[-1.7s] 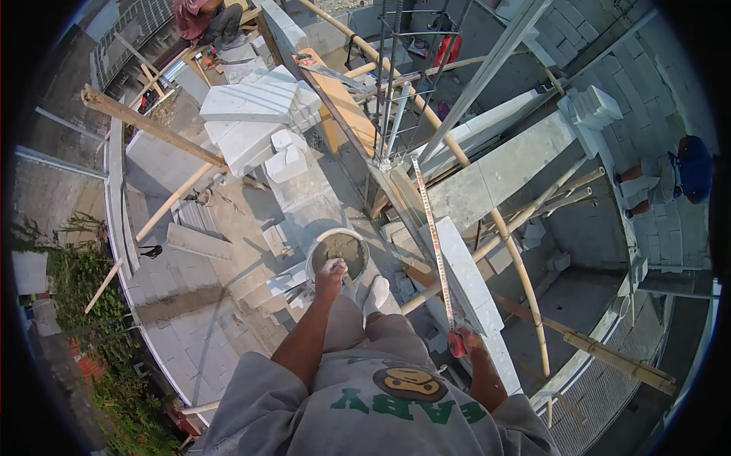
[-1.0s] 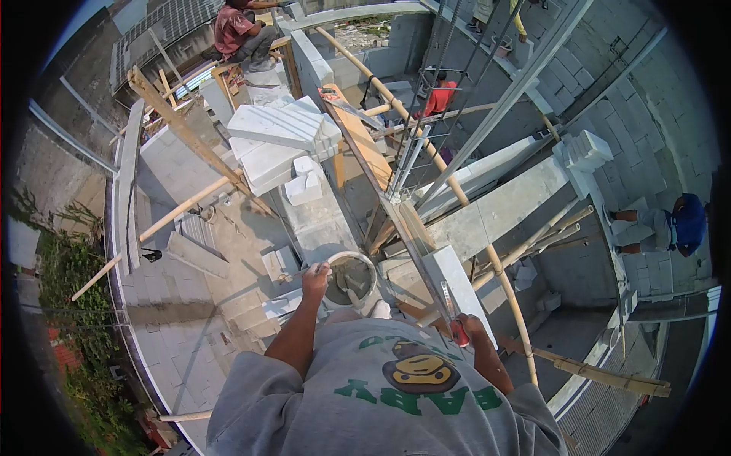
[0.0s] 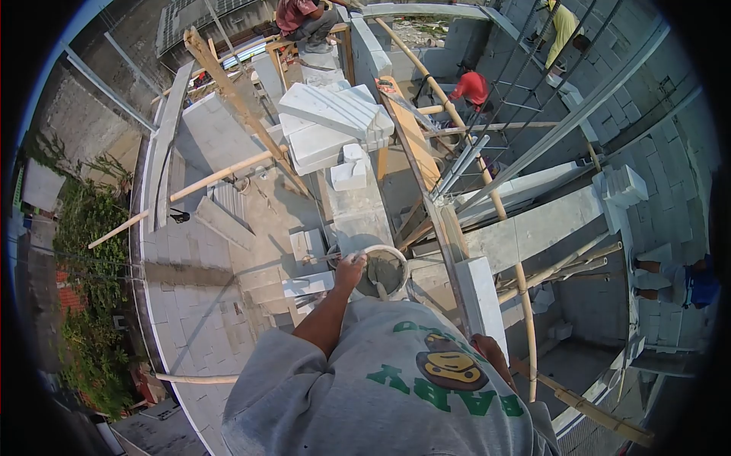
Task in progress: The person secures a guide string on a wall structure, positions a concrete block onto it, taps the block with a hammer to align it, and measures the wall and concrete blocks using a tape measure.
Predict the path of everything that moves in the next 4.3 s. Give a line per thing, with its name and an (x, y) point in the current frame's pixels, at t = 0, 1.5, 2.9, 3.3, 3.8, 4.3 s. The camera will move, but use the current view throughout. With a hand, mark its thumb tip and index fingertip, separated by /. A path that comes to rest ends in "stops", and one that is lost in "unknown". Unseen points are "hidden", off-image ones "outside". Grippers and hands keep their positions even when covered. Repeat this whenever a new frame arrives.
red tape measure: hidden (426, 280) (362, 174) (321, 142) (308, 146) (297, 124)
left hand: (362, 257)/(361, 259) (436, 287)/(427, 277) (381, 168)/(380, 176) (338, 134)/(336, 141) (313, 130)/(315, 135) (296, 112)/(298, 116)
right hand: (471, 343)/(471, 341) (492, 269)/(488, 271) (410, 151)/(413, 158) (364, 120)/(371, 129) (380, 128)/(386, 137) (397, 115)/(402, 121)

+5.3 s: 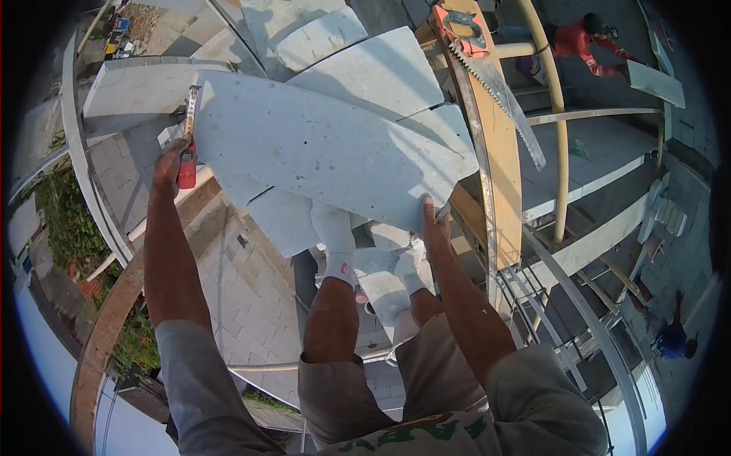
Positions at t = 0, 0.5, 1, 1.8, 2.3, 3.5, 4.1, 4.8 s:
red tape measure: (186, 166) (159, 163) (199, 227) (254, 264) (242, 264) (182, 220) stops
large white concrete block: (323, 148) (363, 161) (378, 141) (339, 139) (318, 151) (306, 164) stops
left hand: (183, 137)/(188, 141) (172, 138)/(176, 144) (199, 199)/(206, 203) (250, 237)/(253, 236) (248, 240)/(249, 244) (197, 197)/(196, 198) (197, 191)/(197, 193) (196, 190)/(197, 193)
right hand: (424, 199)/(442, 197) (428, 195)/(448, 192) (448, 138)/(469, 136) (445, 102)/(471, 100) (352, 173)/(341, 139) (304, 123)/(280, 109) (303, 120)/(296, 109) (299, 120)/(292, 109)

